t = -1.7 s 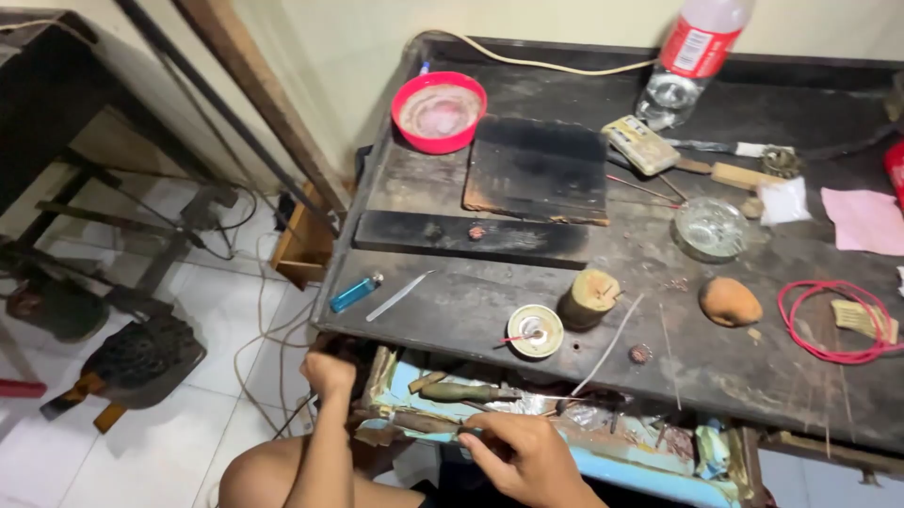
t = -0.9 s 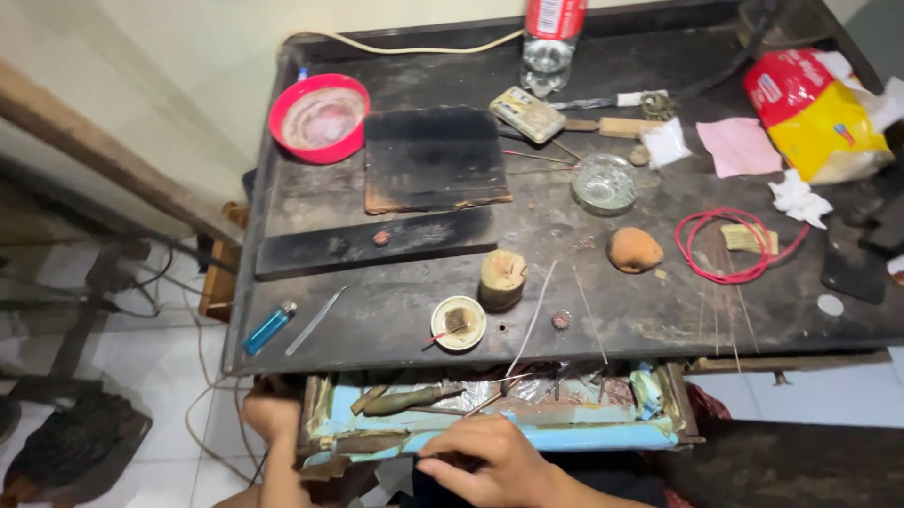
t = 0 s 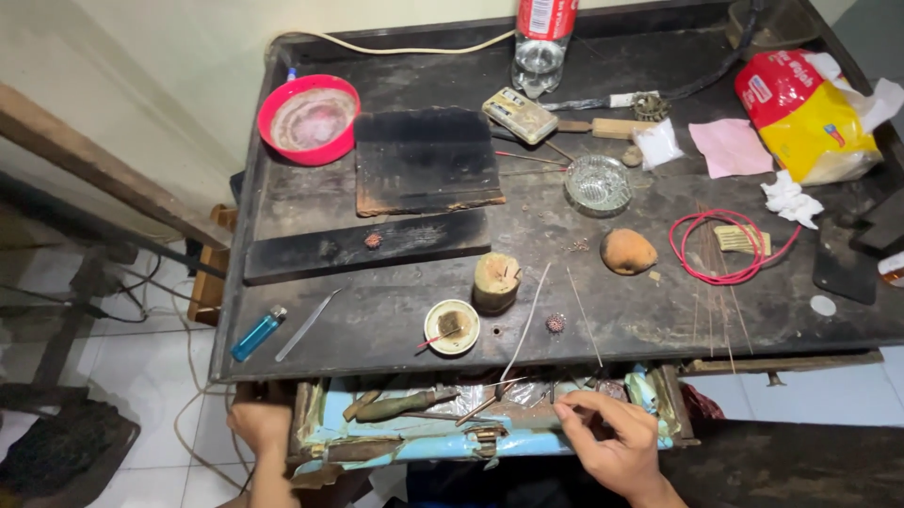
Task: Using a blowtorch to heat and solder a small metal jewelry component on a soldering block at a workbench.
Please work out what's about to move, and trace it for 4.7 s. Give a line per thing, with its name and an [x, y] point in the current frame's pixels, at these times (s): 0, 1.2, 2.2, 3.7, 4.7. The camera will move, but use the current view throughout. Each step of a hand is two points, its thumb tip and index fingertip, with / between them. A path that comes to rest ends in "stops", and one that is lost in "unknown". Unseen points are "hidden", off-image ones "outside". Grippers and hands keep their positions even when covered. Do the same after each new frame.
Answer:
blue lighter: [258, 333] [258, 333] [268, 326] [402, 315] [391, 315]
metal blowtorch with hose: hidden hidden [442, 352] [464, 368] [441, 377]
left hand: [273, 406]/[261, 402] [237, 286]/[246, 282] [271, 338]/[254, 313] [397, 291]/[420, 318] [381, 290]/[415, 312]
right hand: [560, 404]/[565, 406] [543, 406]/[546, 402] [444, 417]/[424, 415] [464, 453]/[488, 379] [440, 463]/[458, 385]

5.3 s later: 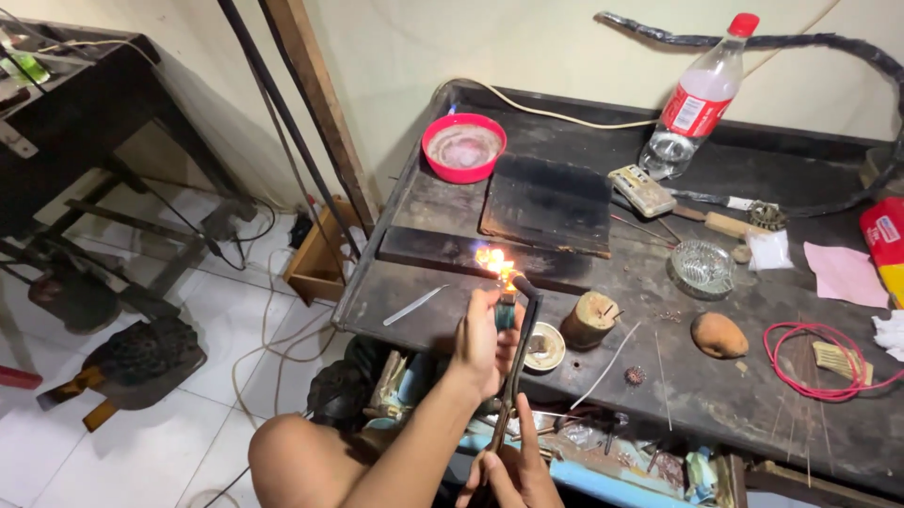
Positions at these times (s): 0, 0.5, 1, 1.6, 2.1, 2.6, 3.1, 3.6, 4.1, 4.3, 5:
blue lighter: [504, 313] [479, 361] [453, 409] stops
metal blowtorch with hose: [511, 381] [479, 365] [442, 331] [440, 329] [425, 320] [423, 325] [428, 327] [438, 328] [418, 318] [438, 311] [453, 338]
left hand: [494, 292]/[514, 325] [463, 404]/[461, 383] [434, 361]/[438, 326] [430, 361]/[431, 331] [414, 354]/[416, 328] [409, 363]/[412, 332] [410, 362]/[419, 331] [422, 362]/[430, 330] [402, 353]/[408, 321] [423, 342]/[432, 310] [436, 372]/[447, 343]
right hand: [486, 457]/[520, 394] [463, 428]/[493, 361] [557, 436]/[552, 411] [608, 425]/[602, 421] [600, 432]/[596, 431] [597, 434]/[593, 440] stops

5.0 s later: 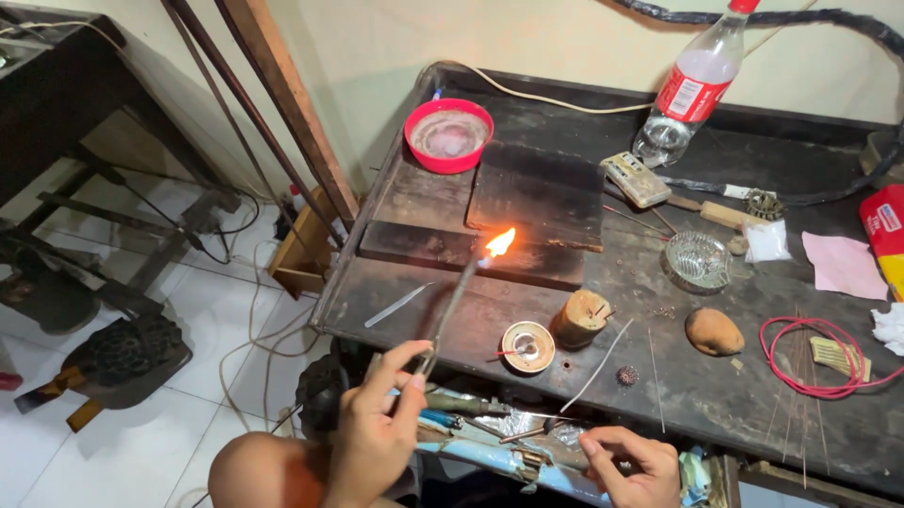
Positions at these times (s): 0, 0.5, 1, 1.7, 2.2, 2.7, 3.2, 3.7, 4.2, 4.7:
metal blowtorch with hose: [435, 343] [381, 300] [399, 333] [455, 333] [394, 304] [417, 344] [438, 343] [397, 295] [385, 305] [408, 344]
left hand: [417, 379]/[429, 348] [368, 338]/[369, 304] [381, 377]/[388, 340] [431, 368]/[451, 334] [379, 341]/[383, 305] [401, 391]/[404, 352] [418, 378]/[429, 345] [383, 331]/[385, 295] [372, 346]/[373, 312] [392, 388]/[393, 350]

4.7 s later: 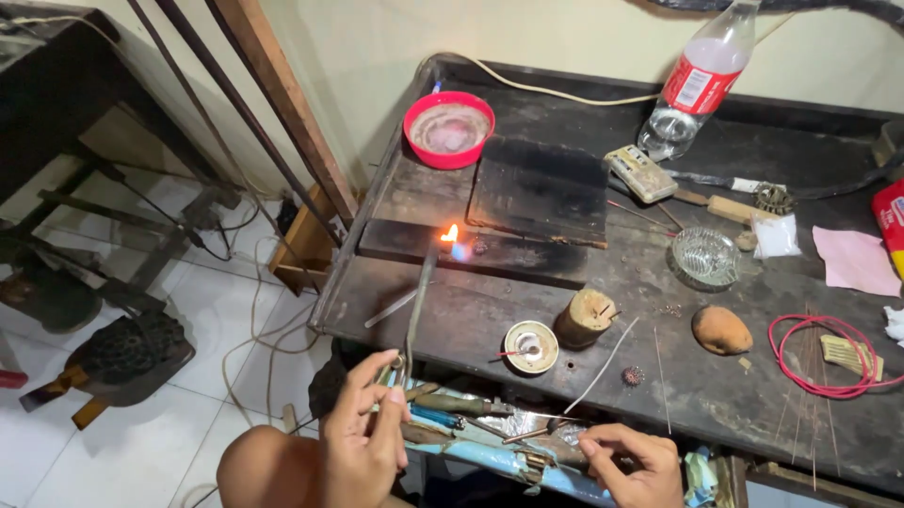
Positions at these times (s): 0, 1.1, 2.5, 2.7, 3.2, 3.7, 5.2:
metal blowtorch with hose: [410, 347] [483, 364] [364, 291] [363, 287] [395, 344] [444, 370] [379, 315]
left hand: [394, 392]/[395, 353] [455, 417]/[483, 381] [350, 314]/[355, 283] [348, 318]/[349, 287] [387, 388]/[380, 355] [429, 406]/[433, 383] [371, 354]/[368, 319]

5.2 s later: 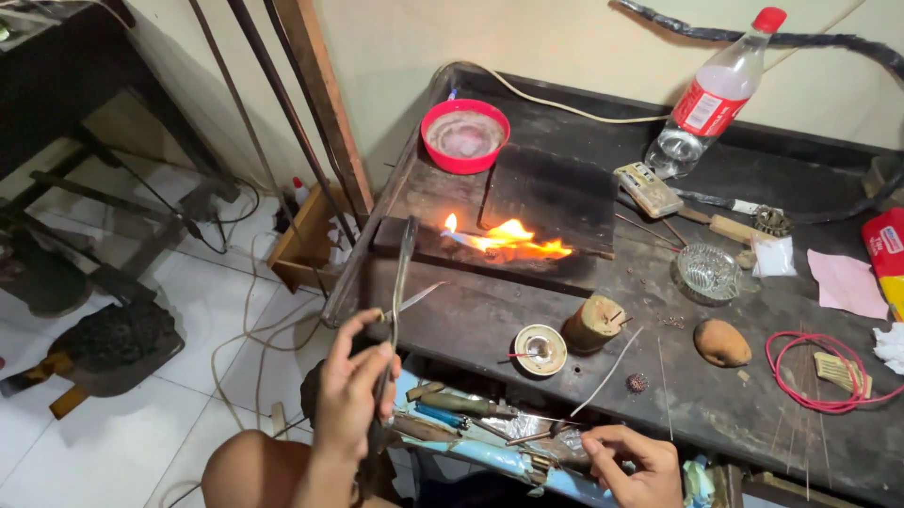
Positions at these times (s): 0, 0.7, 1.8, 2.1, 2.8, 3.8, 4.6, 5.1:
metal blowtorch with hose: [395, 310] [468, 368] [396, 310] [414, 345] [431, 351] [384, 313] [429, 355] [376, 314]
left hand: [387, 348]/[384, 314] [456, 408]/[458, 383] [385, 346]/[383, 315] [409, 381]/[401, 350] [425, 388]/[422, 362] [377, 348]/[372, 315] [421, 390]/[419, 365] [371, 351]/[364, 320]

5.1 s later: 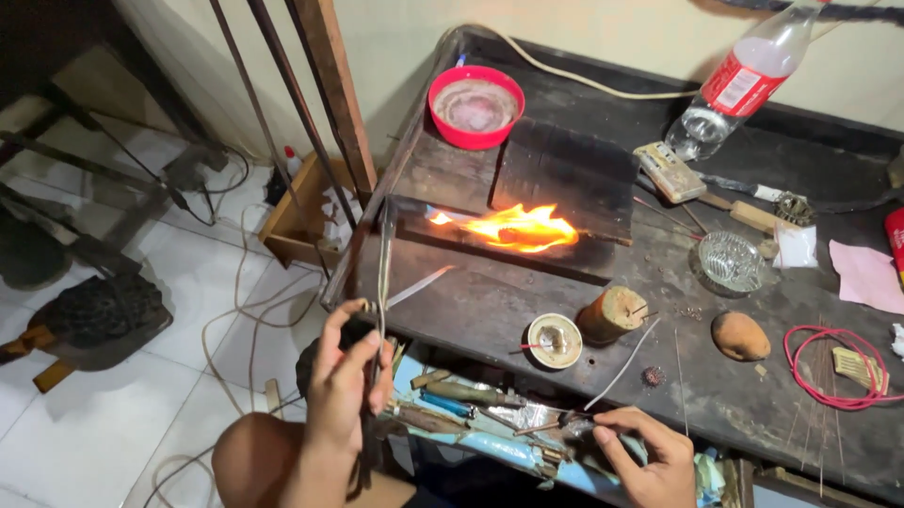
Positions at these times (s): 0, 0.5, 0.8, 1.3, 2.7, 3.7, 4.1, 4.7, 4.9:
metal blowtorch with hose: [381, 301] [394, 312] [450, 347] [436, 286] [397, 309] [395, 313] [408, 313] [394, 308] [405, 310]
left hand: [376, 340]/[368, 306] [387, 352]/[380, 320] [434, 388]/[439, 357] [420, 317]/[433, 282] [388, 346]/[388, 316] [384, 351]/[383, 321] [397, 350]/[398, 316] [384, 345]/[385, 315] [394, 345]/[396, 314]

